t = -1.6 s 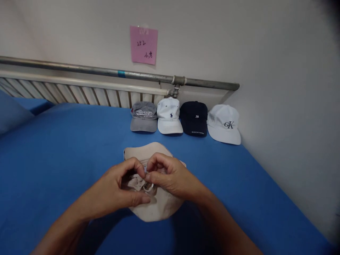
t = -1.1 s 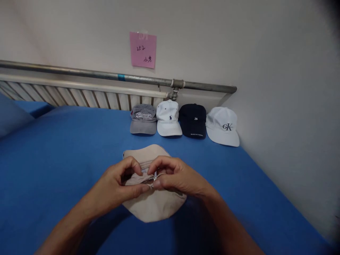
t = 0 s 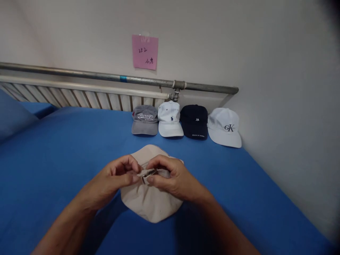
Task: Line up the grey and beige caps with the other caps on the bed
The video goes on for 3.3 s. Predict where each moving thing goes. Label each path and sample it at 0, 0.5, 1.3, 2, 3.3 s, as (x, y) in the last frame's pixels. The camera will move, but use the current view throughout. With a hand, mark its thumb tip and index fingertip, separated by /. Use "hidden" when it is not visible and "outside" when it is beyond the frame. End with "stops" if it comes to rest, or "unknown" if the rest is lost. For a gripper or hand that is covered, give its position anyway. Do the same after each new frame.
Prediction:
beige baseball cap: (151, 188) (152, 189) (154, 189) (155, 189) (159, 192)
left hand: (142, 176)/(136, 173) (141, 176)/(139, 173) (149, 183)/(148, 184) (155, 203)/(150, 205) (158, 199)/(155, 204)
right hand: (147, 179)/(146, 173) (150, 177)/(146, 173) (160, 179)/(155, 170) (159, 205)/(165, 197) (166, 198)/(165, 198)

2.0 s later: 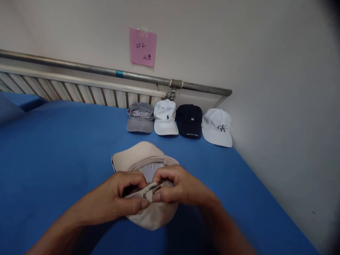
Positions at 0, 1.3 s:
right hand: (152, 201)/(158, 193) (159, 195)/(158, 195)

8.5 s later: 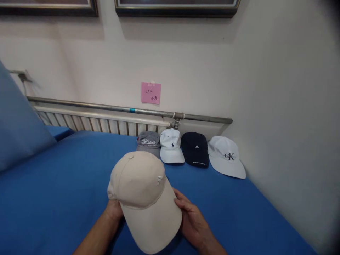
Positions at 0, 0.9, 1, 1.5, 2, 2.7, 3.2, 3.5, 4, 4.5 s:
beige baseball cap: (144, 198) (161, 207) (161, 210) (164, 212) (165, 212) (167, 220) (173, 221) (171, 219) (162, 215) (155, 202)
right hand: (175, 198)/(169, 185) (194, 183)/(185, 181) (192, 183)/(184, 182) (188, 186)/(185, 183) (190, 185)/(186, 183) (208, 196)/(190, 197) (209, 198)/(189, 198) (212, 190)/(192, 191) (200, 184)/(189, 180) (181, 195)/(177, 192)

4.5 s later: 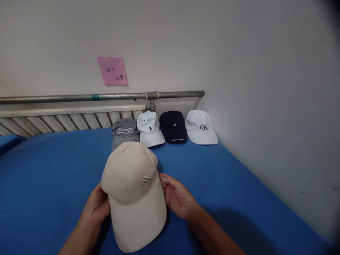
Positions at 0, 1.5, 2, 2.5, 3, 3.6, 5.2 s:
beige baseball cap: (134, 193) (137, 193) (136, 193) (141, 186) (138, 184) (142, 197) (145, 218)
right hand: (159, 177)/(157, 175) (159, 185)/(157, 176) (158, 185)/(156, 176) (163, 181)/(160, 172) (165, 181)/(163, 173) (173, 165)/(168, 162) (172, 168)/(168, 166)

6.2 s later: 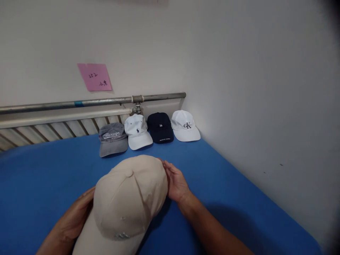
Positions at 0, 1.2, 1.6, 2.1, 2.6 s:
beige baseball cap: (125, 205) (111, 180) (115, 174) (129, 158) (133, 152)
left hand: (107, 187)/(108, 183) (90, 178)/(95, 176) (94, 177)/(96, 174) (113, 186)/(115, 177) (117, 182)/(119, 177)
right hand: (163, 160)/(159, 160) (130, 196)/(134, 191) (137, 188)/(140, 182) (145, 177)/(148, 171) (142, 177)/(147, 171)

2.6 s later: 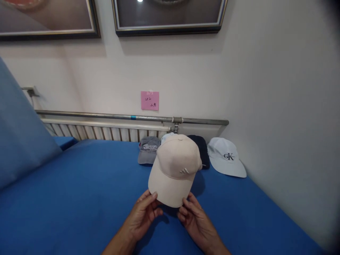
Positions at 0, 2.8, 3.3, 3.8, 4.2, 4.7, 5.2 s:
beige baseball cap: (175, 169) (127, 147) stops
left hand: (159, 192)/(159, 189) (118, 159)/(114, 159) (119, 159)/(116, 159) (116, 159)/(114, 159) (115, 165)/(113, 166) (164, 200)/(170, 194) (165, 210)/(172, 203)
right hand: (182, 197)/(184, 193) (170, 215)/(166, 213) (170, 215)/(167, 214) (170, 213)/(168, 212) (178, 206)/(175, 204) (177, 206)/(175, 209) (183, 215)/(180, 208)

